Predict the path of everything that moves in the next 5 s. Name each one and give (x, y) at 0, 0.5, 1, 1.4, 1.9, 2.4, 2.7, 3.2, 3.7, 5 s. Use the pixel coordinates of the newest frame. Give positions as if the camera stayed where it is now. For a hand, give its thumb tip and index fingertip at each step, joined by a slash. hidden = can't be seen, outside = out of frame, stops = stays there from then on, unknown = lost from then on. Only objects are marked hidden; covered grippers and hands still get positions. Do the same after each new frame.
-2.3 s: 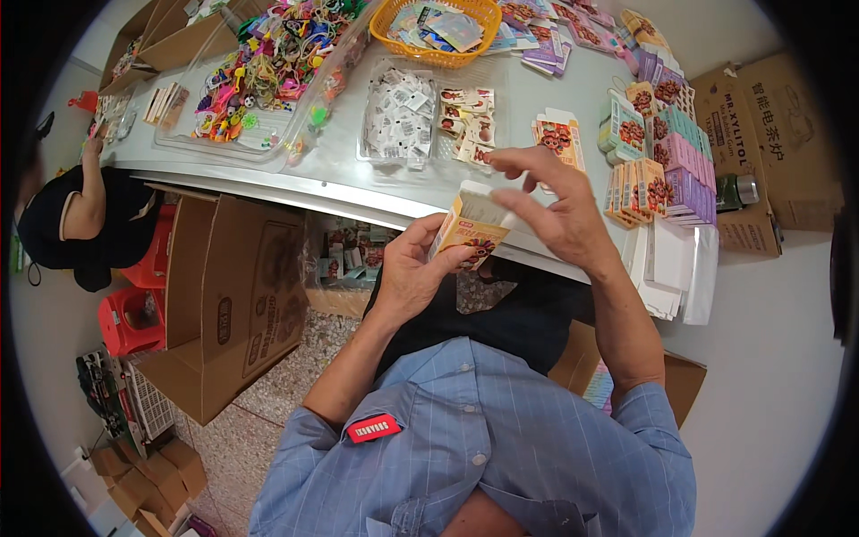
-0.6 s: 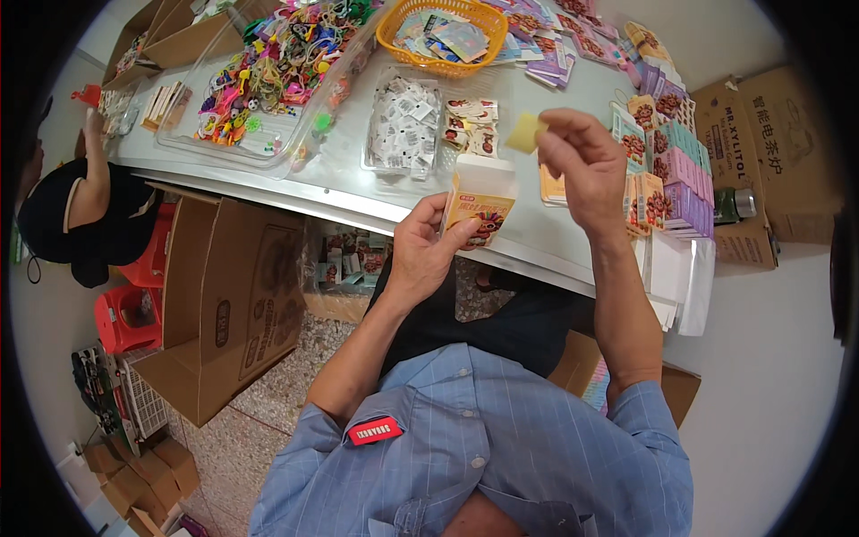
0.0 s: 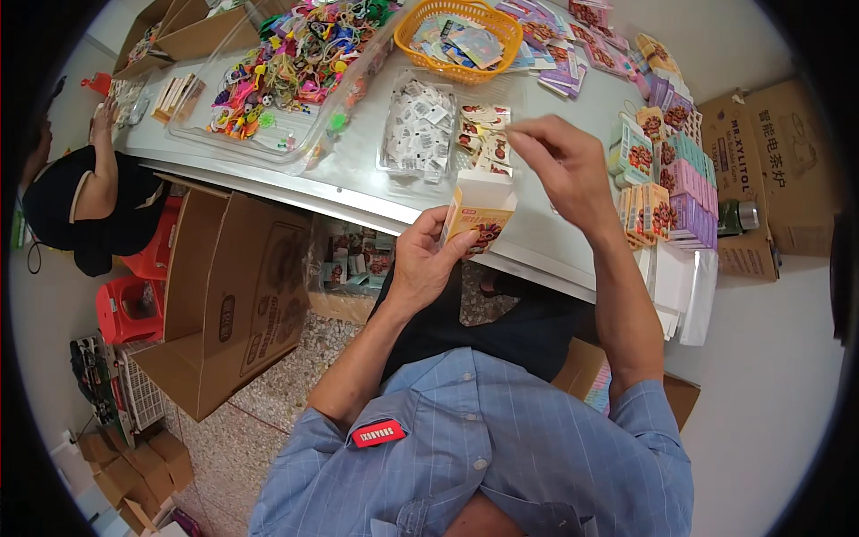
small orange cartoon-printed carton: (479, 217) (439, 221) (432, 217) (439, 206) (404, 191) (383, 189) (387, 188) (380, 190) (330, 181) (286, 58)
orange plastic loop toy: hidden hidden hidden hidden hidden hidden (352, 16) (356, 21) (322, 13) hidden
left hand: (470, 235)/(465, 211) (432, 241)/(429, 221) (426, 234)/(422, 214) (434, 222)/(427, 198) (401, 215)/(392, 190) (381, 214)/(373, 191) (384, 209)/(377, 186) (378, 211)/(371, 190) (331, 205)/(323, 184) (267, 57)/(286, 53)
right hand: (512, 147)/(506, 135) (442, 118)/(434, 103) (442, 93)/(444, 91) (460, 171)/(461, 162) (370, 66)/(368, 56) (354, 44)/(362, 39) (354, 17)/(360, 20) (375, 6)/(361, 13) (327, 17)/(325, 18) (320, 16)/(317, 17)

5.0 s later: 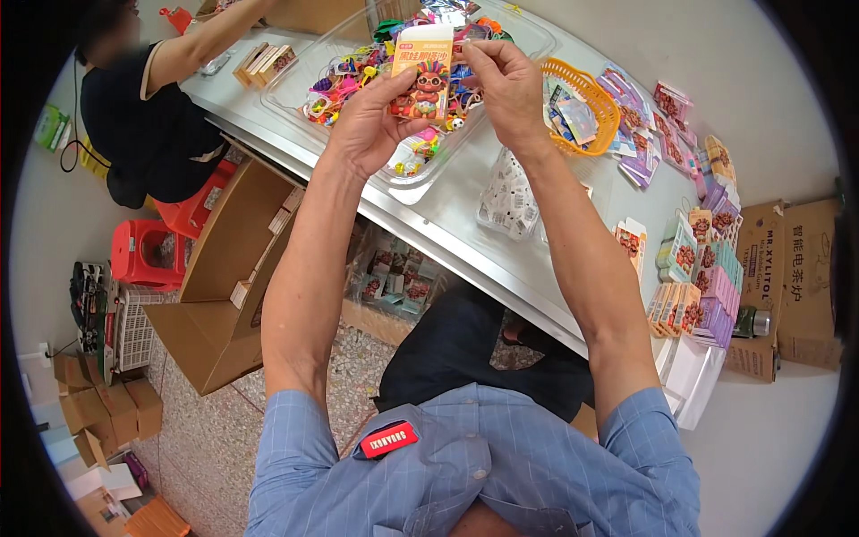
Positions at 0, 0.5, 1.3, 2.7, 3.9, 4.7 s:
small orange cartoon-printed carton: (421, 78) (391, 62) (425, 77) (379, 61) (384, 61) (396, 65)
orange plastic loop toy: hidden (446, 69) hidden hidden (443, 70) (433, 83)
left hand: (405, 69)/(420, 71) (377, 60)/(389, 60) (404, 69)/(424, 72) (356, 65)/(384, 53) (354, 64)/(391, 51) (361, 61)/(395, 55)
right hand: (467, 49)/(460, 47) (465, 45)/(459, 50) (458, 38)/(441, 40) (449, 53)/(447, 49) (455, 53)/(456, 51) (433, 61)/(430, 63)

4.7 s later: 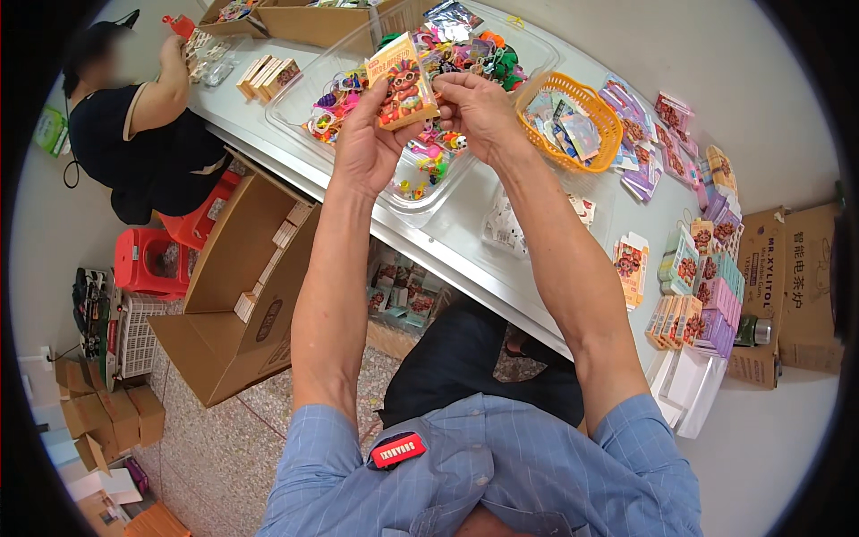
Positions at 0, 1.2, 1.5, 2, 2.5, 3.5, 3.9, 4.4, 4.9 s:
small orange cartoon-printed carton: (401, 85) (345, 49) (383, 77) (457, 125) (482, 139) (388, 93) (317, 122) (334, 133) (365, 146)
orange plastic loop toy: (438, 102) (445, 115) (472, 111) (504, 79) (505, 107) hidden hidden hidden hidden
left hand: (366, 80)/(399, 74) (320, 47)/(349, 43) (373, 79)/(384, 80) (441, 132)/(447, 119) (465, 148)/(470, 132) (386, 110)/(392, 99) (311, 135)/(316, 123) (329, 148)/(333, 137) (361, 170)/(357, 147)
right hand: (438, 80)/(434, 82) (442, 94)/(435, 90) (478, 82)/(466, 80) (524, 60)/(491, 47) (508, 89)/(491, 71) (457, 60)/(449, 46) (419, 135)/(416, 131) (427, 150)/(426, 142) (434, 90)/(430, 89)

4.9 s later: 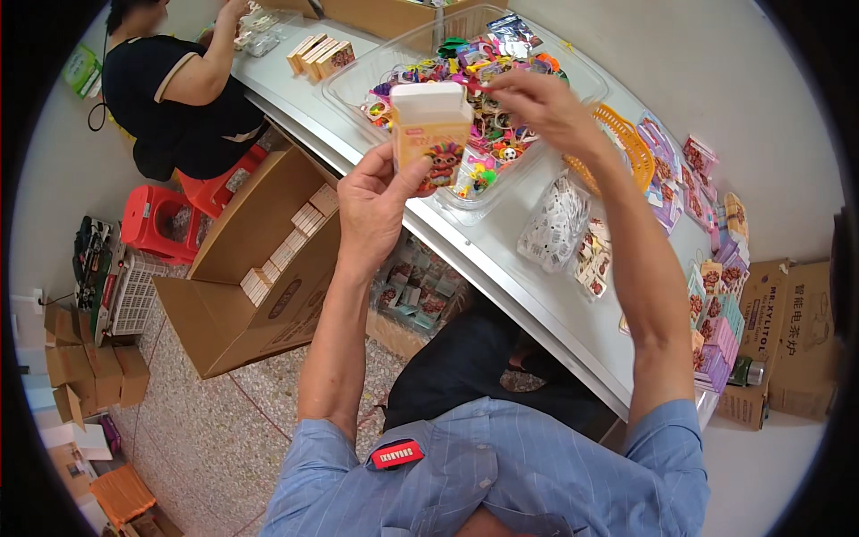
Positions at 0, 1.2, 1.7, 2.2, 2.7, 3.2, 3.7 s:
small orange cartoon-printed carton: (432, 138) (610, 307) (605, 329) (611, 329) (603, 329) (607, 327) (609, 334)
small red plastic toy: (479, 89) (623, 291) hidden hidden hidden hidden hidden
left hand: (425, 160)/(421, 138) (598, 320)/(604, 295) (594, 343)/(604, 322) (593, 335)/(599, 317) (591, 332)/(600, 322) (605, 314)/(611, 310) (604, 322)/(610, 312)
right hand: (501, 99)/(494, 97) (658, 326)/(666, 305) (612, 350)/(615, 328) (639, 343)/(633, 327) (624, 335)/(616, 325) (623, 333)/(624, 320) (621, 337)/(625, 324)

